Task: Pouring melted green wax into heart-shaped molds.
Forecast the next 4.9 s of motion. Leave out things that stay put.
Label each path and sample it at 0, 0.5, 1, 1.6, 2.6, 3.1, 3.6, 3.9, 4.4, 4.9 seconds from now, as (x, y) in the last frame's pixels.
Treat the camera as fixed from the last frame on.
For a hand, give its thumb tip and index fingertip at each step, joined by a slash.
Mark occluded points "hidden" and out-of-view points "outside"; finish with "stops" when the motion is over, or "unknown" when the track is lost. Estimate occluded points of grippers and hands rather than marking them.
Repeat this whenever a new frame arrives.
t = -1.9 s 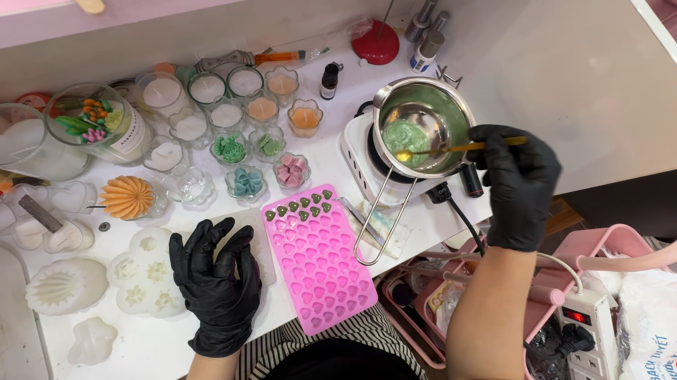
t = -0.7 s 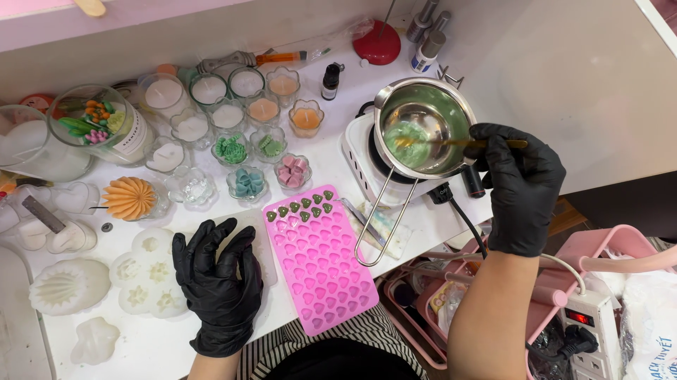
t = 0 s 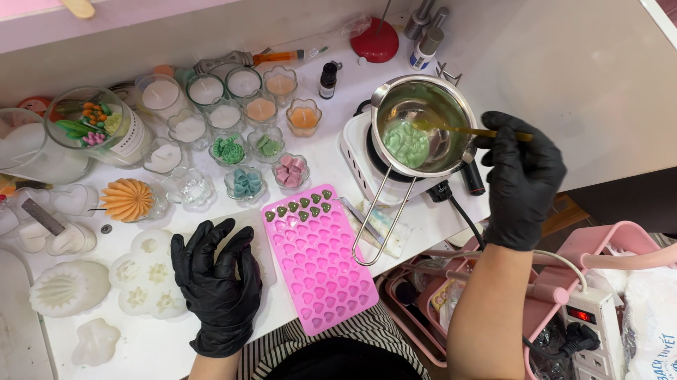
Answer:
small gold spoon: (472, 131) (479, 135) (479, 138) (473, 156) (459, 143) (471, 139) (456, 141) (468, 134) (470, 149) (485, 144)
right hand: (502, 130)/(493, 119) (509, 135)/(502, 124) (508, 133)/(498, 126) (514, 141)/(499, 137) (490, 145)/(486, 132) (502, 132)/(494, 124) (491, 135)/(482, 126) (503, 128)/(493, 120) (511, 131)/(501, 127) (526, 127)/(515, 121)

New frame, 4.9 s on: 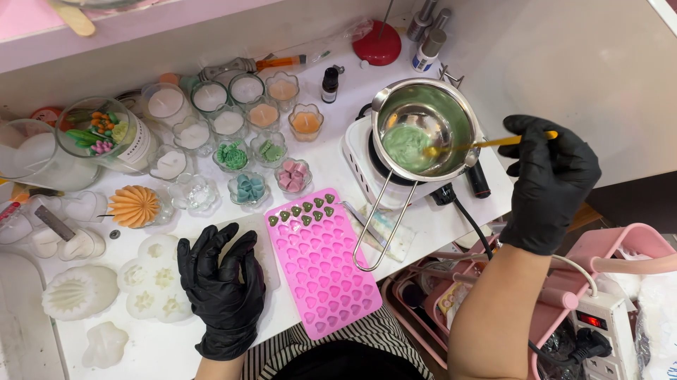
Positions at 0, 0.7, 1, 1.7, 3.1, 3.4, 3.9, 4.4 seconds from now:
small gold spoon: (491, 144) (475, 150) (453, 146) (470, 142) (465, 149) (459, 147) (471, 143) (484, 155)
left hand: (247, 252)/(250, 235) (245, 252)/(248, 237) (244, 253)/(248, 236) (244, 252)/(247, 237) (395, 219)/(415, 223) (396, 219)/(416, 225) (397, 221)/(417, 225) (407, 225)/(420, 232)
right hand: (532, 126)/(521, 121) (520, 133)/(507, 128) (498, 134)/(482, 128) (513, 134)/(498, 127) (498, 150)/(496, 145) (490, 153)/(490, 146) (500, 144)/(494, 139) (531, 145)/(516, 141)

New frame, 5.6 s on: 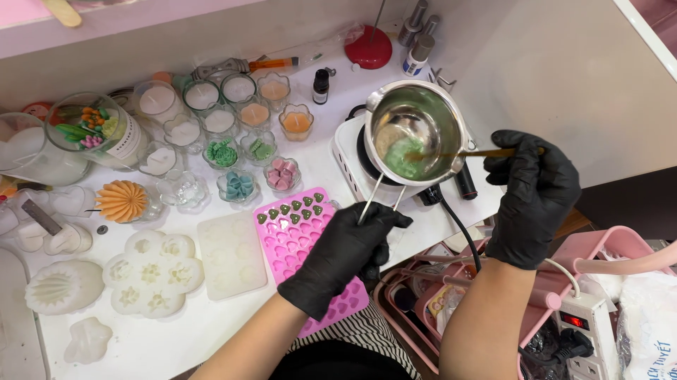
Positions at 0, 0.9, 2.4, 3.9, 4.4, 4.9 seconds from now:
small gold spoon: (475, 154) (493, 142) (482, 142) (497, 149) (495, 143) (492, 146)
left hand: (391, 216)/(405, 225) (387, 211)/(398, 230) (381, 209)/(388, 232) (385, 206)/(394, 231) (379, 207)/(392, 230) (389, 201)/(406, 208)
right hand: (527, 144)/(511, 139) (545, 154)/(532, 145) (529, 156)/(518, 145) (559, 161)/(544, 154) (553, 156)/(543, 148) (539, 157)/(543, 152)

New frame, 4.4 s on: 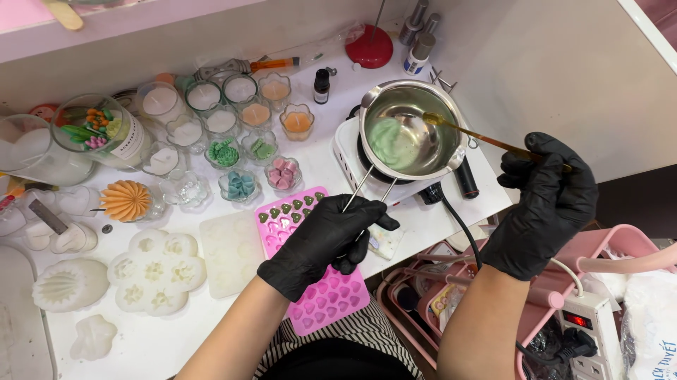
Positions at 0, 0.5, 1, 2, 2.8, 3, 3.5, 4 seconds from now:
stainless steel melting pot: (411, 130) (413, 128) (395, 140) (217, 202) (222, 207) stops
small gold spoon: (497, 142) (494, 145) (478, 153) (293, 205) (310, 203) (321, 201) (344, 196) (341, 199)
left hand: (378, 205)/(391, 229) (388, 200)/(406, 207) (367, 224)/(380, 231) (231, 295)/(242, 283) (237, 296)/(243, 280) (239, 295)/(244, 279) (238, 301)/(245, 282) (242, 300)/(246, 282)
right hand: (556, 156)/(545, 148) (541, 157)/(545, 152) (529, 164)/(517, 153) (323, 197)/(310, 190) (341, 198)/(331, 189) (354, 198)/(342, 188) (377, 193)/(364, 186) (370, 196)/(361, 190)

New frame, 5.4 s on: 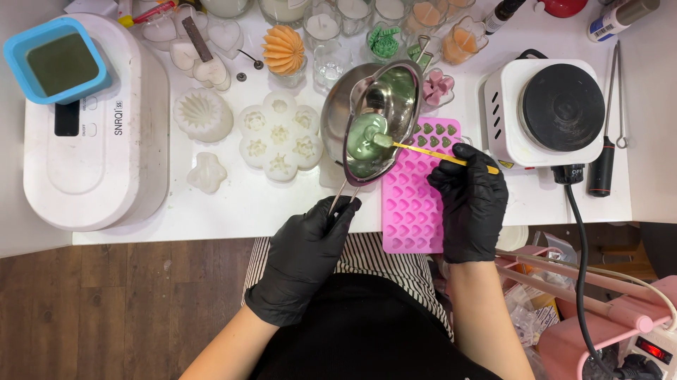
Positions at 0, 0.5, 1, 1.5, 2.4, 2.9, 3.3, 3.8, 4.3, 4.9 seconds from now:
stainless steel melting pot: (374, 121) (357, 118) (357, 116) (359, 118) (367, 122) (360, 119) (358, 119) (362, 122) (369, 128) (346, 119)
small gold spoon: (436, 154) (468, 159) (470, 162) (470, 158) (442, 155) (469, 162) (472, 163) (463, 153) (420, 155) (454, 155)
left hand: (350, 218)/(358, 204) (339, 218)/(346, 198) (339, 219)/(344, 199) (342, 216)/(348, 198) (344, 218)/(347, 203) (340, 215)/(342, 199) (340, 216)/(343, 197) (341, 216)/(345, 201) (345, 221)/(345, 202) (330, 219)/(331, 197)
right hand: (480, 163)/(463, 152) (510, 173)/(495, 158) (509, 170)/(492, 159) (510, 169)/(497, 156) (487, 163)/(471, 151) (510, 171)/(495, 160) (511, 172)/(499, 161) (508, 167)/(492, 153) (460, 159)/(444, 150) (498, 163)/(482, 152)

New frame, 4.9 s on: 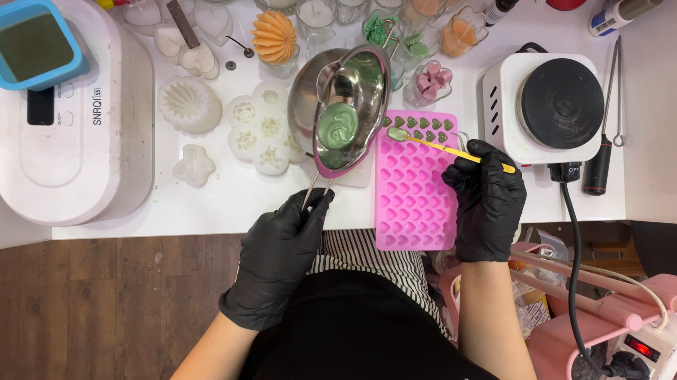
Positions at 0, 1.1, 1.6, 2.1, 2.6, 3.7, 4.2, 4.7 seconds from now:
stainless steel melting pot: (343, 110) (353, 118) (348, 116) (341, 113) (341, 111) (348, 117) (339, 112) (339, 111)
small gold spoon: (452, 151) (414, 149) (424, 154) (446, 154) (450, 156) (432, 153) (453, 156) (452, 155)
right hand: (496, 160)/(480, 148) (447, 160)/(439, 145) (469, 163)/(452, 151) (486, 165)/(474, 152) (482, 166)/(477, 155) (476, 163)/(460, 150) (491, 166)/(480, 154) (491, 162)/(478, 152)

